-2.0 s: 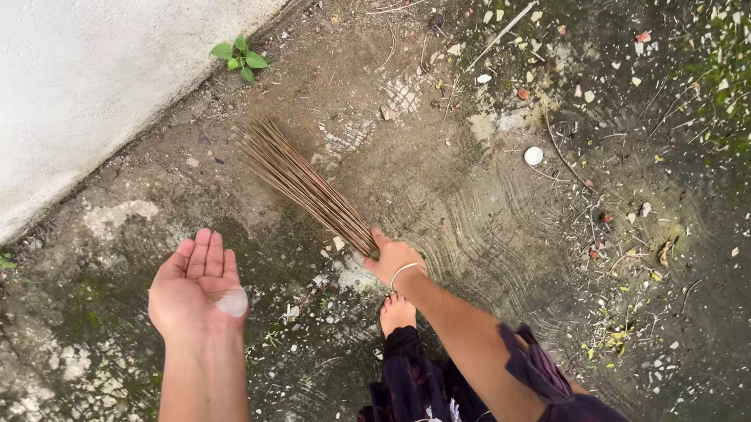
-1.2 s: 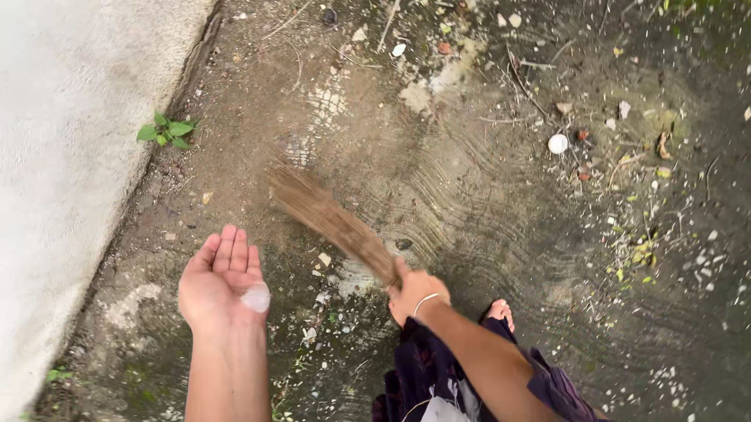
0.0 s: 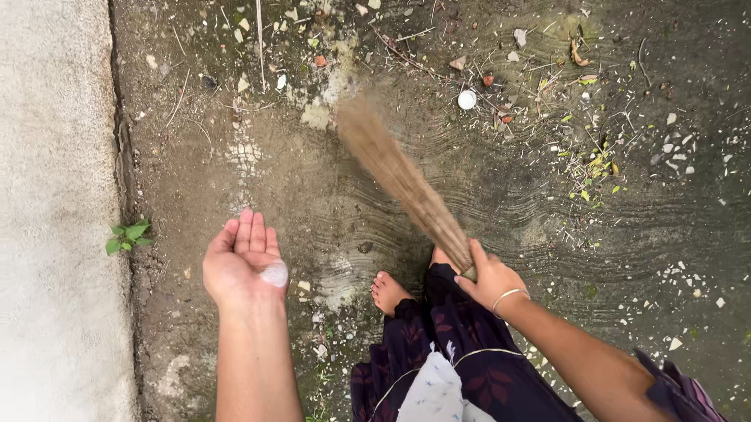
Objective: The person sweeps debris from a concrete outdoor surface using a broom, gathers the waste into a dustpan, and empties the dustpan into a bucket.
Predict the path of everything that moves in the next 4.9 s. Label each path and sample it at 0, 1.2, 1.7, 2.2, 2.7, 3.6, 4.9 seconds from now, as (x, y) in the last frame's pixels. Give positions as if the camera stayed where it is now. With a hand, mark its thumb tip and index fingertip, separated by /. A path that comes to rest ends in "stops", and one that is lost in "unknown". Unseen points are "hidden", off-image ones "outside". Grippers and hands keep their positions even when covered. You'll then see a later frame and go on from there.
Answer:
stick broom: (407, 188) (464, 183) (415, 240) (440, 185) (354, 205) (310, 147) (212, 151)
left hand: (223, 239)/(235, 219) (208, 281)/(222, 260) (211, 282)/(223, 260) (218, 280)/(229, 259) (212, 265)/(223, 245) (113, 164)/(131, 146) outside
right hand: (460, 277)/(473, 237) (492, 258)/(514, 233) (481, 291)/(487, 256) (508, 273)/(519, 235) (427, 273)/(429, 224) (367, 218)/(378, 181) (290, 202)/(287, 165)

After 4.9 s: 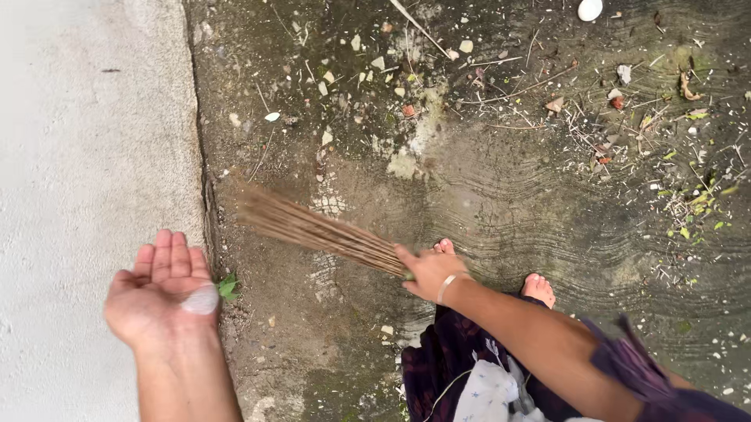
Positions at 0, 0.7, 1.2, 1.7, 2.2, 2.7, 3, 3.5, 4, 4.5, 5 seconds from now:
stick broom: (326, 234) (329, 164) (410, 108) (376, 162) (562, 174) (499, 188) (526, 197) (593, 201) (510, 157) (340, 180) (529, 64)
left hand: (128, 283)/(157, 244) (145, 271)/(173, 238) (121, 244)/(151, 215) (205, 175)/(237, 152) (280, 190)/(305, 167) (337, 183)/(361, 163) (358, 195)/(380, 174) (354, 187)/(378, 168) (252, 175)/(284, 149) (192, 157)/(226, 129) (164, 41)/(202, 22)
right hand: (409, 284)/(400, 243) (381, 263)/(398, 224) (436, 197)/(454, 181) (411, 264)/(434, 229) (532, 268)/(565, 250) (518, 285)/(540, 258) (548, 313)/(572, 282) (590, 313)/(623, 286) (535, 249)/(556, 223) (411, 235)/(406, 198) (546, 186)/(571, 156)

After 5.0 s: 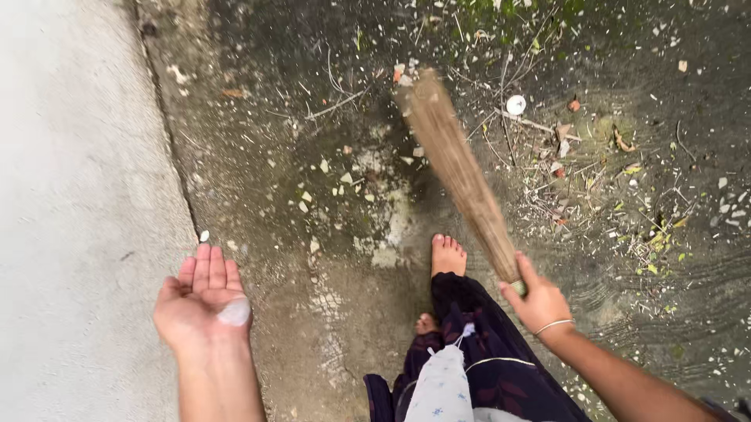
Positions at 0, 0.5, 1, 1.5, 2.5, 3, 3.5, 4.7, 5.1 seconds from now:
stick broom: (464, 182) (391, 156) (259, 187) (396, 131) (244, 122) (433, 105) (383, 138) (500, 235) (485, 219)
left hand: (170, 291)/(195, 258) (101, 202)/(135, 176) (53, 157)/(86, 137) (36, 170)/(68, 149) (82, 113)/(116, 100) (71, 91)/(100, 78) (56, 96)/(85, 85) (390, 21)/(412, 18) (391, 21)/(414, 21)
right hand: (497, 287)/(514, 253) (432, 235)/(447, 212) (324, 254)/(327, 215) (398, 240)/(426, 209) (299, 210)/(312, 176) (401, 204)/(436, 189) (407, 238)/(429, 210) (516, 325)/(529, 297) (505, 329)/(518, 296)

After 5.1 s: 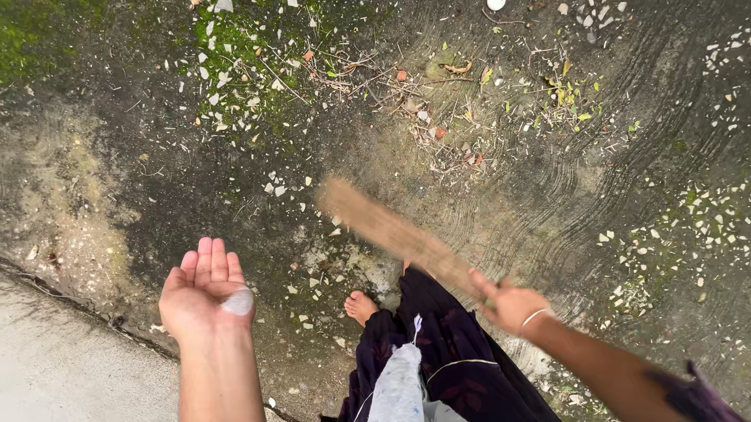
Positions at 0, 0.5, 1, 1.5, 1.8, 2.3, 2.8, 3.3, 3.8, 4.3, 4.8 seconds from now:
stick broom: (402, 239) (434, 188) (457, 194) (391, 243) (358, 177) (305, 173) (153, 311) (192, 161) (162, 190) (29, 244) (72, 224)
left hand: (175, 279)/(193, 249) (154, 304)/(171, 273) (135, 329)/(152, 299) (142, 345)/(160, 317) (129, 396)/(142, 366) outside outside outside outside outside outside
right hand: (484, 305)/(475, 268) (501, 265)/(498, 225) (537, 282)/(533, 242) (464, 256)/(447, 232) (439, 260)/(434, 214) (360, 226)/(361, 189) (226, 313)/(211, 280) (246, 238)/(251, 200) (216, 244)/(227, 213) (106, 282)/(107, 242) (124, 247)/(132, 225)

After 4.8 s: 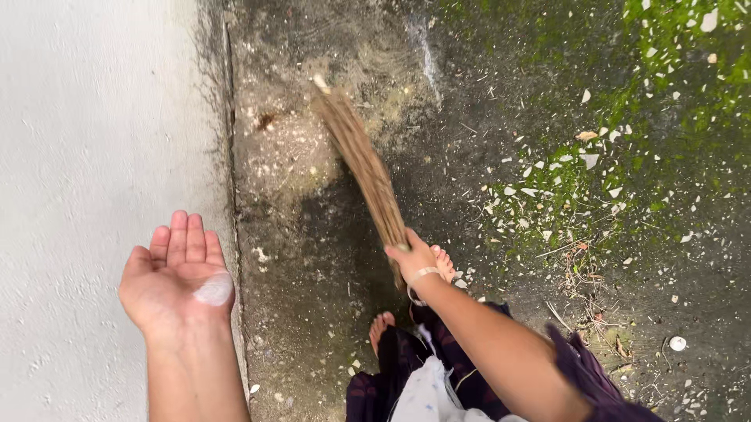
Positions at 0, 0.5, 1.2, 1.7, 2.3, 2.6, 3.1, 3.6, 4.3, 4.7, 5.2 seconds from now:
stick broom: (364, 173) (338, 189) (435, 127) (583, 251) (551, 265) (561, 277) (552, 345) (540, 379) (566, 318) (547, 231) (615, 334)
left hand: (139, 257)/(167, 227) (147, 160)/(185, 140) (321, 44)/(354, 41) (366, 24)/(389, 31) (421, 21)/(438, 28) (489, 76)/(497, 83) (590, 162)/(586, 166) (628, 200)/(621, 204) (609, 162)/(603, 167) (586, 159)/(583, 161) (545, 124)/(549, 123)
right hand: (386, 250)/(398, 231) (366, 271)/(386, 245) (420, 223)/(443, 207) (516, 286)/(536, 291) (503, 311)/(520, 318) (489, 337)/(516, 337) (497, 399)/(518, 398) outside (525, 387)/(538, 382) (511, 327)/(534, 311) (557, 367)/(575, 372)

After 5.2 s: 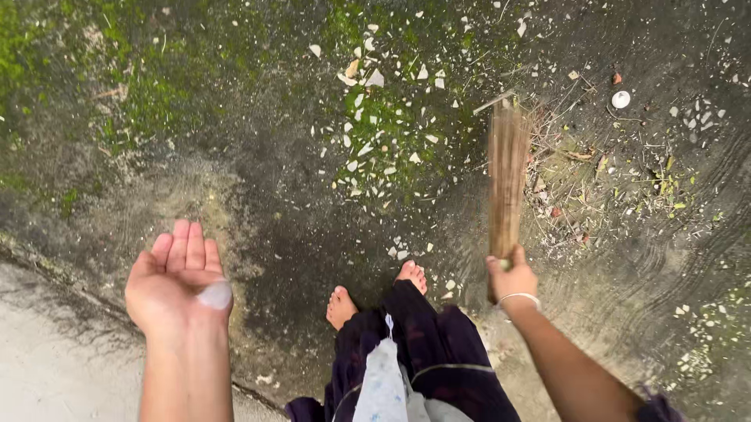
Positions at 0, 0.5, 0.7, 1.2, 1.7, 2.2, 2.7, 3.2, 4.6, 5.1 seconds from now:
stick broom: (507, 188) (526, 243) (529, 220) (501, 191) (180, 114) (130, 157) (215, 7) (83, 92) (194, 109) (411, 69)
left hand: (146, 258)/(170, 233) (169, 258)/(189, 233) (179, 254)/(201, 227) (131, 267)/(157, 238) (4, 287)/(19, 264) outside outside outside outside outside
right hand: (487, 262)/(512, 244) (542, 321)/(562, 295) (536, 313)/(557, 289) (492, 249)/(513, 238) (271, 198)/(273, 158) (199, 196)/(204, 171) (246, 146)/(265, 115) (151, 135)/(160, 119) (248, 171)/(264, 150) (367, 163)/(391, 152)

